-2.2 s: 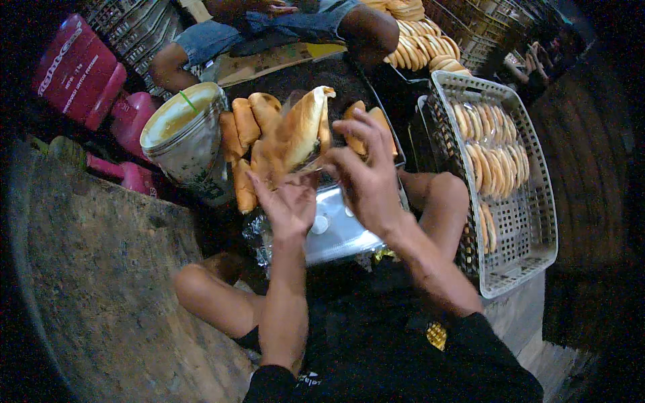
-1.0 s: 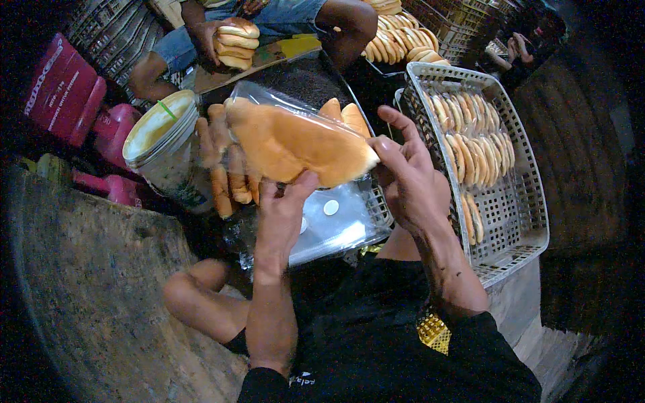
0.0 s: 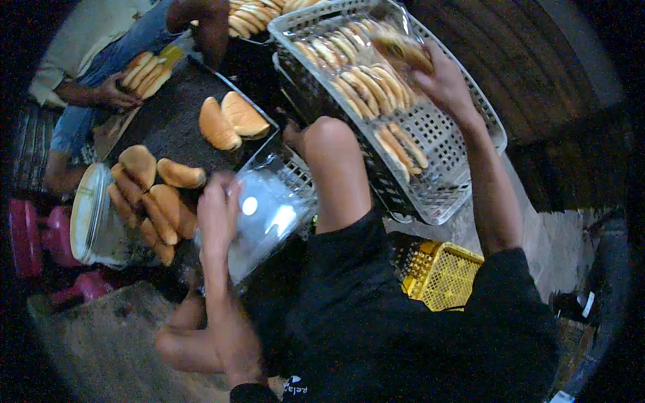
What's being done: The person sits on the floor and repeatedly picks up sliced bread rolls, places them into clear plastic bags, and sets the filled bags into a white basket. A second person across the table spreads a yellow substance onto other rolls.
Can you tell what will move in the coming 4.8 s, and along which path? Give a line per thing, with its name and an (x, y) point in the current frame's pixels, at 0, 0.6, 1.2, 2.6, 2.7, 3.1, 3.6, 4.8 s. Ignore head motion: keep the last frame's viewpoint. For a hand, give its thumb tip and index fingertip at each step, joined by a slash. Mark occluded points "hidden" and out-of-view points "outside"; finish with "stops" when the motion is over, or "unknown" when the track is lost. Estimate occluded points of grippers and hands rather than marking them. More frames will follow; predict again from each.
filled bread roll: (403, 50) (410, 141) stops
filled bread roll: (181, 173) (181, 173) (181, 173) (186, 183) (178, 194) (175, 193) (425, 133) hidden
filled bread roll: (139, 165) (139, 165) (139, 165) (139, 165) (139, 165) (139, 165) (139, 165) (147, 147)
clear plastic bag: (401, 46) (410, 141) stops
clear plastic bag: (257, 214) (210, 202) (208, 227) (169, 193) (170, 191) (172, 195) (424, 132) hidden
clear plastic bag: hidden hidden hidden hidden hidden hidden (258, 207) (127, 240)
left hand: (238, 181)/(231, 178) (243, 210)/(231, 229) (158, 220)/(157, 217) (134, 242)/(149, 229) (149, 234)/(164, 212) (168, 211)/(168, 194) (273, 210)/(253, 217) (122, 283)/(126, 269)
right hand: (413, 73)/(417, 50) (239, 197)/(235, 185) (186, 192)/(174, 141) (204, 151)/(202, 127) (183, 172)/(188, 146) (196, 219)/(159, 181) (435, 111)/(451, 88) (164, 162)/(164, 137)

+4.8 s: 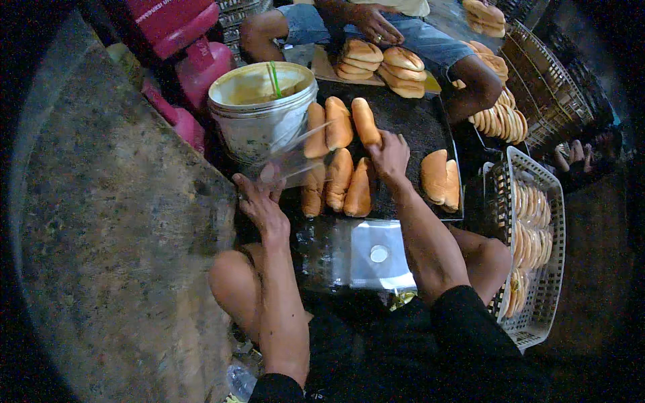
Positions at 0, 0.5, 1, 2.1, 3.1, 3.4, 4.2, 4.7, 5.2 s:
filled bread roll: (366, 123) (410, 180) (502, 206) (529, 289) stops
filled bread roll: (338, 123) (338, 123) (338, 123) (338, 123) (460, 205) (460, 198) (567, 248) (535, 286) (541, 290)
clear plastic bag: (292, 161) (401, 174) (495, 201) (526, 287) (526, 287) (526, 287) (526, 287) (526, 287) hidden
clear plastic bag: hidden hidden hidden (425, 177) (347, 172) (444, 186) (568, 249) (535, 286) (541, 290)
clear plastic bag: hidden hidden hidden hidden hidden hidden hidden (396, 255) (403, 154)
left hand: (242, 179)/(245, 172) (330, 168)/(347, 152) (463, 197)/(458, 186) (371, 182)/(387, 192) (268, 154)/(294, 151) (345, 164)/(354, 156) (455, 232)/(434, 239) (404, 259)/(387, 255) (376, 184)/(384, 200)
right hand: (366, 148)/(380, 131) (450, 185)/(444, 164) (488, 248)/(513, 215) (450, 212)/(444, 208) (492, 191)/(477, 171) (487, 196)/(477, 173) (550, 262)/(565, 252) (538, 266)/(540, 266) (452, 179)/(445, 180)

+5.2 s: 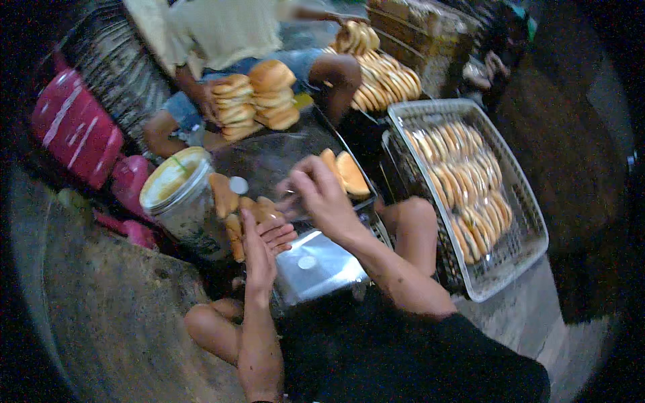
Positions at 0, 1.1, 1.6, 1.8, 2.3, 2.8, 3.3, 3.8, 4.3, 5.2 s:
filled bread roll: (268, 212) (274, 206) (303, 192) (332, 185) (279, 192) (279, 192) (259, 212) (314, 194) (329, 192) (328, 206)
clear plastic bag: (257, 181) (221, 211) (252, 192) (250, 216) (252, 212) (255, 212) (209, 229) (226, 218) (252, 209) (256, 210)
left hand: (257, 213)/(275, 221) (190, 233)/(204, 222) (211, 217)/(228, 208) (198, 223)/(217, 228) (194, 236)/(214, 234) (213, 229)/(223, 218) (163, 251)/(179, 239) (183, 240)/(200, 227) (180, 219)/(204, 213) (195, 230)/(217, 219)
right hand: (296, 178)/(296, 181) (283, 216)/(287, 203) (334, 171)/(325, 155) (365, 159)/(352, 145) (298, 194)/(302, 180) (293, 197)/(288, 199) (267, 232)/(270, 205) (338, 172)/(336, 160) (360, 156)/(343, 149) (362, 165)/(350, 156)

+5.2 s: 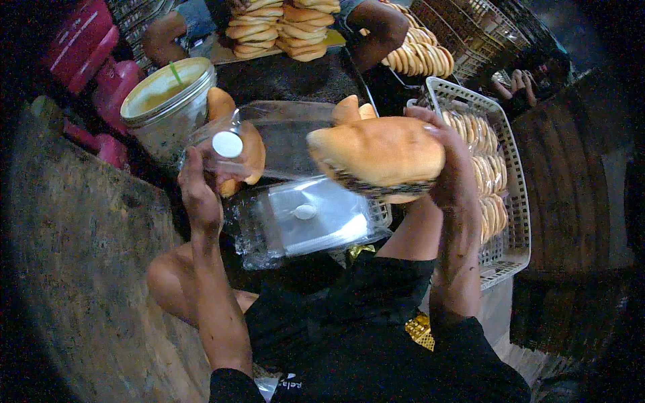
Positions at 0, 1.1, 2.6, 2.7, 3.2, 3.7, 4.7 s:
filled bread roll: (376, 157) (526, 187) hidden hidden hidden hidden hidden
filled bread roll: (251, 153) (251, 153) (295, 131) (333, 140) (364, 155) (312, 146) (506, 197)
clear plastic bag: (272, 139) (522, 186) hidden hidden hidden hidden hidden
clear plastic bag: hidden (334, 213) (227, 143) (236, 150) (323, 138) (309, 145) (509, 197)
left hand: (188, 149)/(218, 140) (338, 217)/(316, 213) (161, 151)/(181, 145) (165, 150)/(181, 146) (212, 136)/(245, 120) (274, 149)/(280, 145) (361, 183)/(337, 189)
right hand: (429, 127)/(407, 112) (518, 205)/(530, 190) (310, 133)/(321, 116) (363, 134)/(369, 108) (401, 144)/(393, 117) (362, 134)/(387, 103) (503, 203)/(517, 191)

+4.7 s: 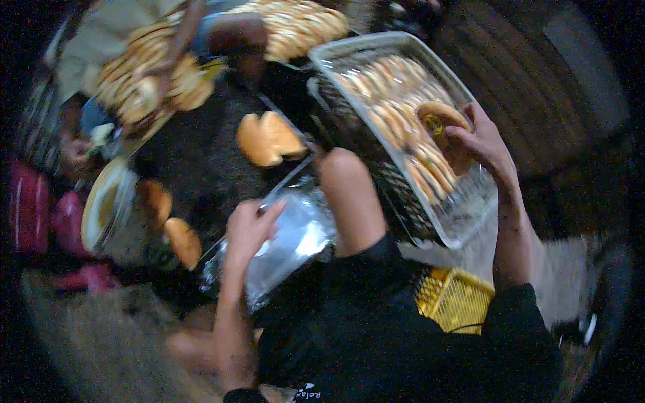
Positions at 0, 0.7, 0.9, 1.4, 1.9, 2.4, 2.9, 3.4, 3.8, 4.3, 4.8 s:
filled bread roll: (445, 133) (437, 202) (440, 199) stops
filled bread roll: hidden (120, 103) (120, 103) (120, 103) (120, 103) (120, 103) (165, 234) (223, 190) (188, 206) (179, 225) (325, 194)
clear plastic bag: (445, 133) (437, 202) (440, 199) stops
clear plastic bag: (282, 237) (272, 239) (268, 241) (227, 211) (201, 216) (137, 242) (122, 246) (185, 214) (196, 187) (197, 210) (326, 186)
left hand: (285, 202)/(271, 216) (253, 237)/(240, 257) (241, 243)/(231, 262) (243, 243)/(221, 259) (154, 229)/(165, 224) (110, 273)/(119, 251) (105, 289)/(116, 265) (123, 246)/(142, 234) (154, 231)/(160, 206) (154, 235)/(179, 209) (210, 202)/(227, 204)
right hand: (449, 136)/(461, 113) (436, 186)/(452, 192) (436, 184)/(447, 192) (276, 188)/(279, 164) (244, 203)/(253, 223) (239, 204)/(247, 208) (213, 232)/(215, 201) (273, 141)/(267, 135) (239, 164)/(238, 155) (215, 236)/(209, 228) (341, 180)/(349, 126)

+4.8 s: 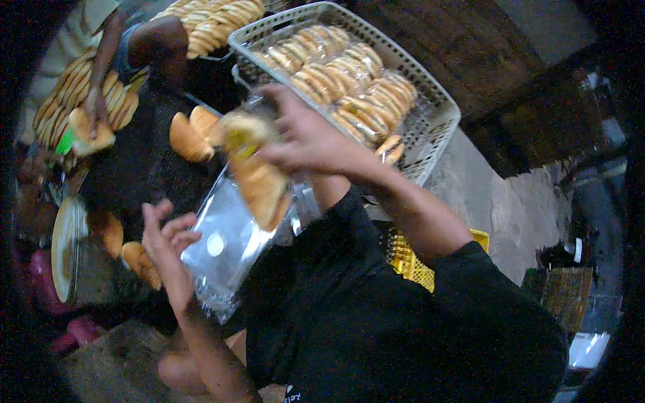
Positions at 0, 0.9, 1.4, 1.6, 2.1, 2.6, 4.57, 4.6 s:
filled bread roll: (257, 169) (389, 149) stops
filled bread roll: (91, 132) (91, 132) (91, 132) (91, 132) (178, 194) (226, 129) (239, 148) (237, 146)
clear plastic bag: (260, 164) (389, 149) stops
clear plastic bag: hidden (134, 212) (106, 255) (114, 264) (86, 249) (117, 217) (109, 241) (112, 235)
left hand: (153, 211)/(172, 210) (174, 219)/(186, 222) (81, 271)/(89, 266) (82, 291)/(86, 287) (79, 312)/(81, 294) (85, 277)/(102, 266) (99, 274)/(110, 247) (99, 276)/(110, 248)
right hand: (271, 152)/(269, 98) (151, 220)/(153, 212) (125, 213)/(131, 219) (123, 226)/(134, 241) (169, 205)/(173, 190) (221, 88)/(200, 91) (222, 134)/(211, 103) (222, 128)/(211, 97)

